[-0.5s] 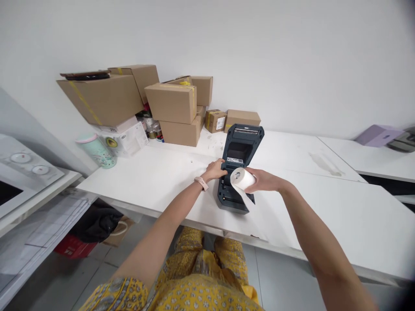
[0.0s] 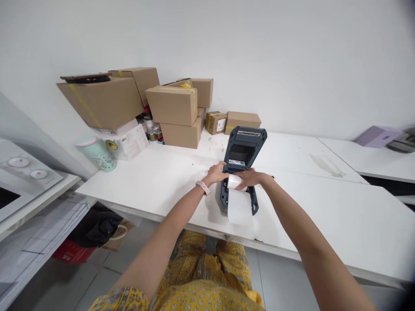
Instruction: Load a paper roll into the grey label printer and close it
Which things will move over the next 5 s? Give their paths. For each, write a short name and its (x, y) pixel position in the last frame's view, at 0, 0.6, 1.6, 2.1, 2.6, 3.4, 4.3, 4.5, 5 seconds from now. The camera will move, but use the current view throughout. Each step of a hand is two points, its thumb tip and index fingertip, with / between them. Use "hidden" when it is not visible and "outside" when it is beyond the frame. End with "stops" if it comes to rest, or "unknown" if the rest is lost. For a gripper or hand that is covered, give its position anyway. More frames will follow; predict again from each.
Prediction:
grey label printer: (241, 173) (241, 172) (241, 185) stops
left hand: (228, 175)/(227, 166) (234, 221)/(247, 207) (234, 210)/(232, 195) (236, 194)/(231, 180) (228, 210)/(219, 201) (237, 219)/(236, 227) (224, 194)/(221, 185) (227, 194)/(227, 185) (225, 194)/(221, 184)
right hand: (236, 189)/(232, 174) (279, 117)/(274, 115) (253, 200)/(253, 192) (251, 199)/(252, 189) (260, 205)/(260, 191) (252, 200)/(242, 191) (263, 206)/(262, 193) (259, 205)/(255, 189) (269, 203)/(261, 193)

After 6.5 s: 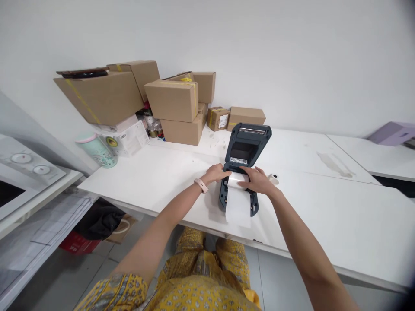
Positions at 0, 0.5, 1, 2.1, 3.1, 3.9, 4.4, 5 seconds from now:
large white paper roll: (238, 181) (238, 181) (293, 207) (285, 201) stops
small white paper roll: (274, 179) (274, 179) (274, 179) (276, 178) (237, 187) (240, 189) (241, 191) (243, 191)
left hand: (231, 173)/(225, 173) (229, 173)/(225, 177) (228, 173)/(224, 176) (228, 173)/(224, 175) (232, 172)/(226, 171) (235, 192)/(238, 174) (240, 196)/(240, 170) (238, 214)/(247, 219)
right hand: (238, 182)/(238, 169) (240, 189)/(233, 178) (286, 213)/(287, 195) (275, 182)/(271, 176) (240, 187)/(232, 186) (240, 187)/(234, 186) (240, 187)/(234, 185) (235, 178)/(235, 178)

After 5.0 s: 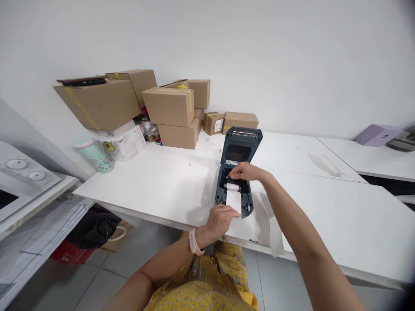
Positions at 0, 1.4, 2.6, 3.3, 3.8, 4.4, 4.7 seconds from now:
grey label printer: (237, 172) (235, 186) (236, 187) (235, 184) (238, 183) (236, 171) (237, 173)
right hand: (230, 179)/(230, 178) (247, 195)/(251, 188) (258, 203)/(248, 192) (241, 199)/(235, 191) (263, 189)/(262, 174) (256, 130)/(264, 124) (257, 154)/(256, 154)

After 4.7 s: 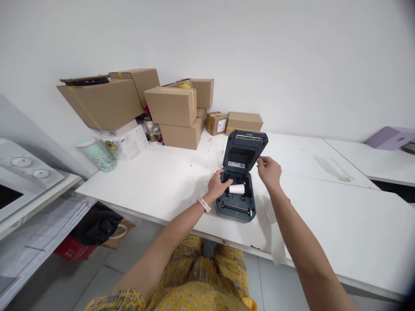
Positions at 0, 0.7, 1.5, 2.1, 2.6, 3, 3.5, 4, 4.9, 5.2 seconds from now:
large white paper roll: (276, 207) (276, 207) (276, 207) (276, 207) (276, 207) (276, 207) (276, 207) (289, 198) (232, 186) (234, 186)
small white paper roll: (237, 188) (235, 192) (250, 174) (261, 187) (260, 193) (260, 196) stops
left hand: (231, 180)/(225, 171) (229, 179)/(223, 169) (226, 179)/(227, 163) (225, 179)/(224, 165) (226, 179)/(223, 166) (225, 179)/(224, 167) (225, 178)/(225, 167) (226, 178)/(229, 176) (224, 178)/(229, 174) (221, 184)/(228, 176)
right hand: (260, 157)/(259, 157) (236, 189)/(234, 190) (249, 171)/(241, 164) (264, 191)/(255, 186) (260, 208)/(256, 204) (260, 198)/(255, 191) (297, 202)/(292, 187) (278, 204)/(274, 189) (230, 190)/(227, 177) (230, 191)/(228, 175)

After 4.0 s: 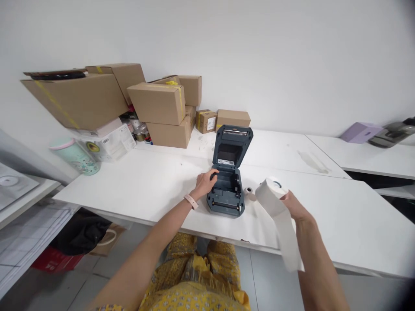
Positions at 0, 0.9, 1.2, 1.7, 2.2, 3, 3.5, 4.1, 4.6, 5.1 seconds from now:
grey label printer: (228, 172) (224, 172) (225, 171) (226, 172) (226, 177) (226, 186) stops
large white paper roll: (273, 192) (222, 183) (223, 182) stops
left hand: (215, 176)/(219, 173) (214, 175)/(218, 172) (211, 182)/(217, 173) (216, 216)/(221, 219) (217, 218)/(222, 220) (213, 194)/(205, 181) (219, 194)/(214, 181) (214, 204)/(206, 194) (226, 218)/(223, 226) (204, 203)/(203, 196)
right hand: (264, 198)/(260, 183) (219, 187)/(217, 174) (219, 188)/(218, 173) unknown

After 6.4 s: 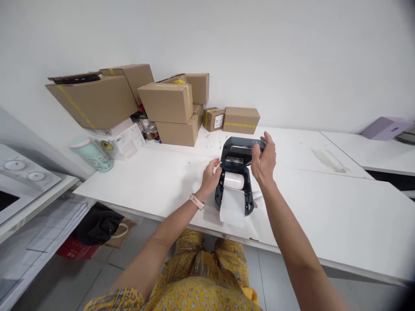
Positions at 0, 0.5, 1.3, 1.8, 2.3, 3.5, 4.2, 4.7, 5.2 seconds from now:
large white paper roll: (234, 181) (234, 181) (237, 178) (271, 179) (258, 180) (255, 176) stops
small white paper roll: (257, 198) (257, 198) (257, 198) (257, 198) (257, 198) (259, 202) (228, 188) (230, 187) (231, 181)
left hand: (221, 167)/(220, 159) (224, 172)/(224, 167) (223, 173)/(220, 163) (223, 172)/(221, 164) (224, 172)/(221, 164) (224, 172)/(220, 164) (224, 173)/(225, 167) stops
right hand: (257, 146)/(265, 131) (257, 139)/(265, 132) (244, 189)/(232, 173) (271, 184)/(266, 169) (267, 187)/(266, 183) (257, 199)/(257, 196) (232, 181)/(232, 179) (231, 180)/(231, 179) (237, 184)/(236, 185)

